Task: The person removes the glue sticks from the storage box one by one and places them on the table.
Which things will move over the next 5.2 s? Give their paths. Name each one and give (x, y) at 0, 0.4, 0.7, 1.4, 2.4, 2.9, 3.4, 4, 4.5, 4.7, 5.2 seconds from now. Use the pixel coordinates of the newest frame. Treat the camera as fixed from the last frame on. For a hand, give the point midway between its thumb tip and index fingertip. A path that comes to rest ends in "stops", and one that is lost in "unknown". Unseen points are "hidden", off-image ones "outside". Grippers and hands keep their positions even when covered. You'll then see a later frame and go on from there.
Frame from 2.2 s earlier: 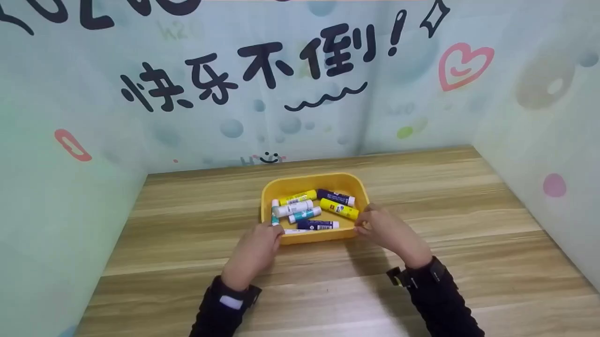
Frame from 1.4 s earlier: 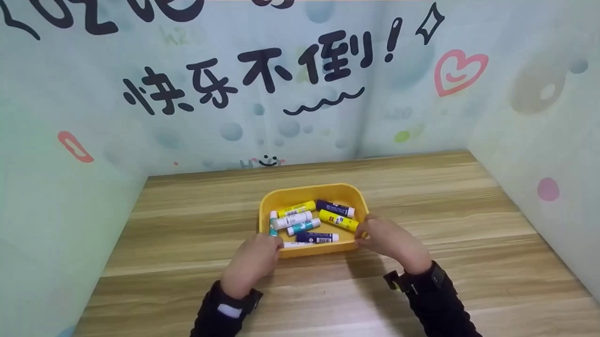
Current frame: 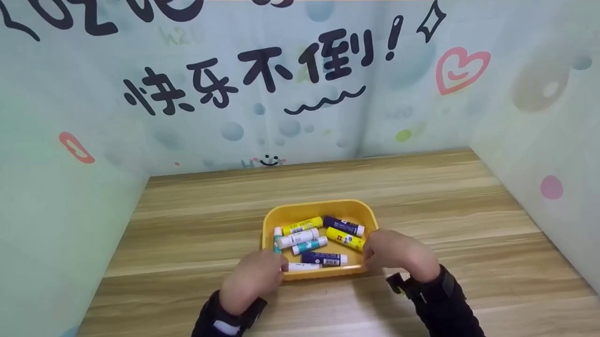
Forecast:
yellow glue stick: (346, 240) (346, 240) (339, 236) (340, 230) (401, 234) (400, 239) (395, 241) stops
navy glue stick: (343, 226) (343, 226) (343, 226) (343, 226) (343, 226) (343, 226) (337, 225) (334, 224) (336, 230) (336, 229) (360, 217)
left hand: (282, 266) (277, 219) (273, 213) stops
right hand: (363, 262) (344, 240) (334, 236) (332, 225) (393, 218) (391, 210) (338, 218) (331, 233) (331, 235) (330, 233) (354, 215)

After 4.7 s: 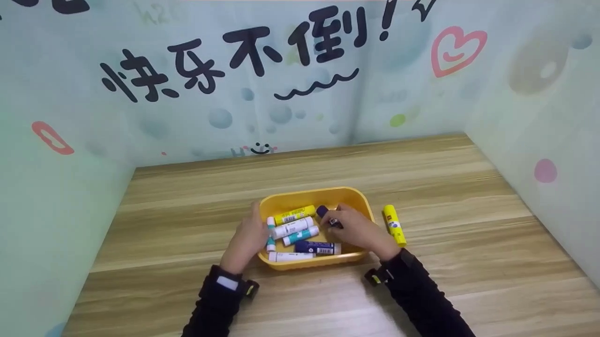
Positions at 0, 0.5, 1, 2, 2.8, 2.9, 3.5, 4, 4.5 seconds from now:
navy glue stick: (329, 217) (354, 204) (408, 209) (399, 227) stops
white glue stick: (292, 256) (292, 256) (292, 256) (292, 256) (292, 256) (286, 256) (289, 256) (294, 253) (302, 247)
right hand: (324, 222) (347, 202) (396, 197) (381, 199) (297, 247) (292, 249) (292, 256) (294, 250) (301, 238)

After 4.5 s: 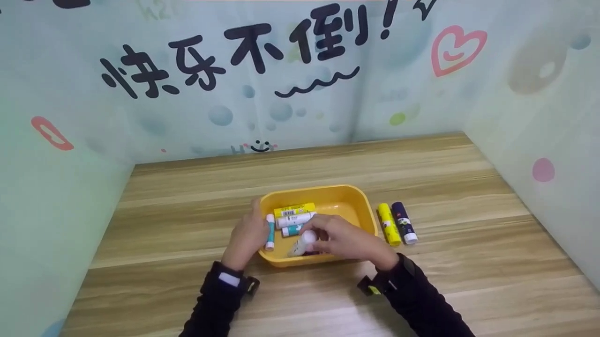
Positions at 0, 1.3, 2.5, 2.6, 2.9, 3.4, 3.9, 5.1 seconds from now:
white glue stick: (303, 243) (426, 224) (414, 230) (412, 223) stops
teal and white glue stick: (293, 230) (293, 230) (293, 230) (293, 230) (293, 230) (299, 233) (311, 233) (388, 194)
right hand: (302, 235) (410, 196) (385, 190) (377, 192) (328, 217) (308, 236) (318, 232) (377, 170)

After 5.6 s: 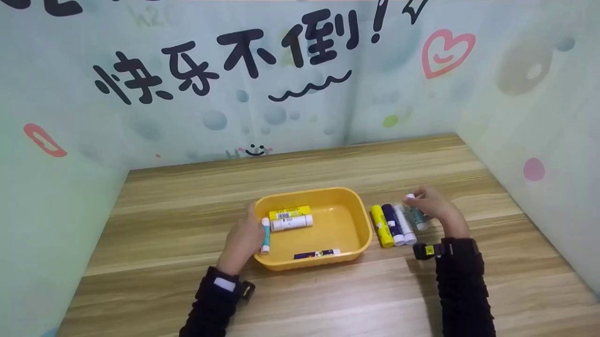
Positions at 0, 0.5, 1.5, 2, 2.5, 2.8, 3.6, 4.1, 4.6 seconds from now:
yellow glue stick: (290, 213) (290, 213) (290, 213) (290, 213) (295, 211) (294, 217) (293, 220) (242, 204) (218, 224)
left hand: (257, 207) (258, 207) (257, 207) (259, 204) (280, 211) (285, 215) (287, 211) (236, 190) (210, 220)
right hand: (405, 193) (408, 199) (347, 192) (352, 195) stops

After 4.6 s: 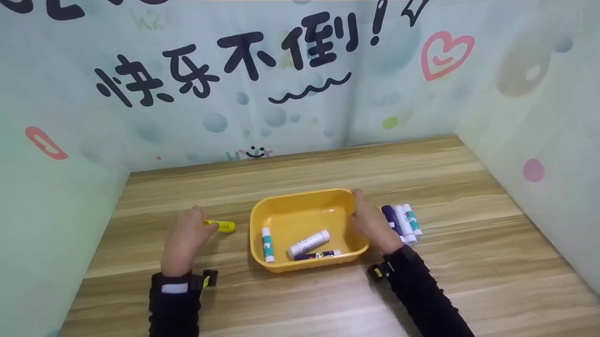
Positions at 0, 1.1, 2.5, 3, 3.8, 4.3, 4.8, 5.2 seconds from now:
yellow glue stick: (218, 226) (219, 247) (213, 254) stops
navy glue stick: (317, 255) (317, 255) (319, 255) (317, 249) (289, 233) (231, 226) (234, 239) (227, 244)
left hand: (210, 222) (217, 232) (303, 249) (309, 243) (288, 210) (237, 193) (239, 216) (228, 224)

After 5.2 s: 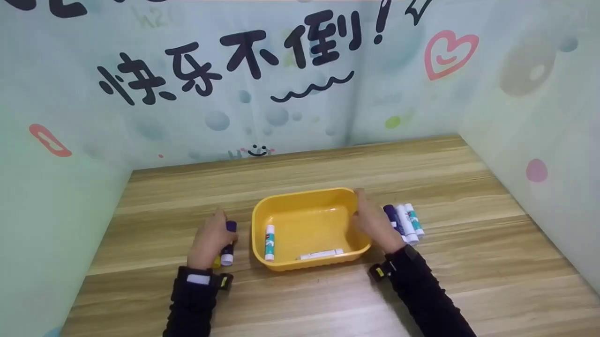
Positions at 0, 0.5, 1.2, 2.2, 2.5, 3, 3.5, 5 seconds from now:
white glue stick: (322, 254) (322, 254) (325, 254) (315, 243) (309, 231) (306, 231) (265, 215) (221, 230)
left hand: (229, 223) (231, 213) (317, 241) (316, 238) (309, 227) (304, 219) (269, 192) (263, 205)

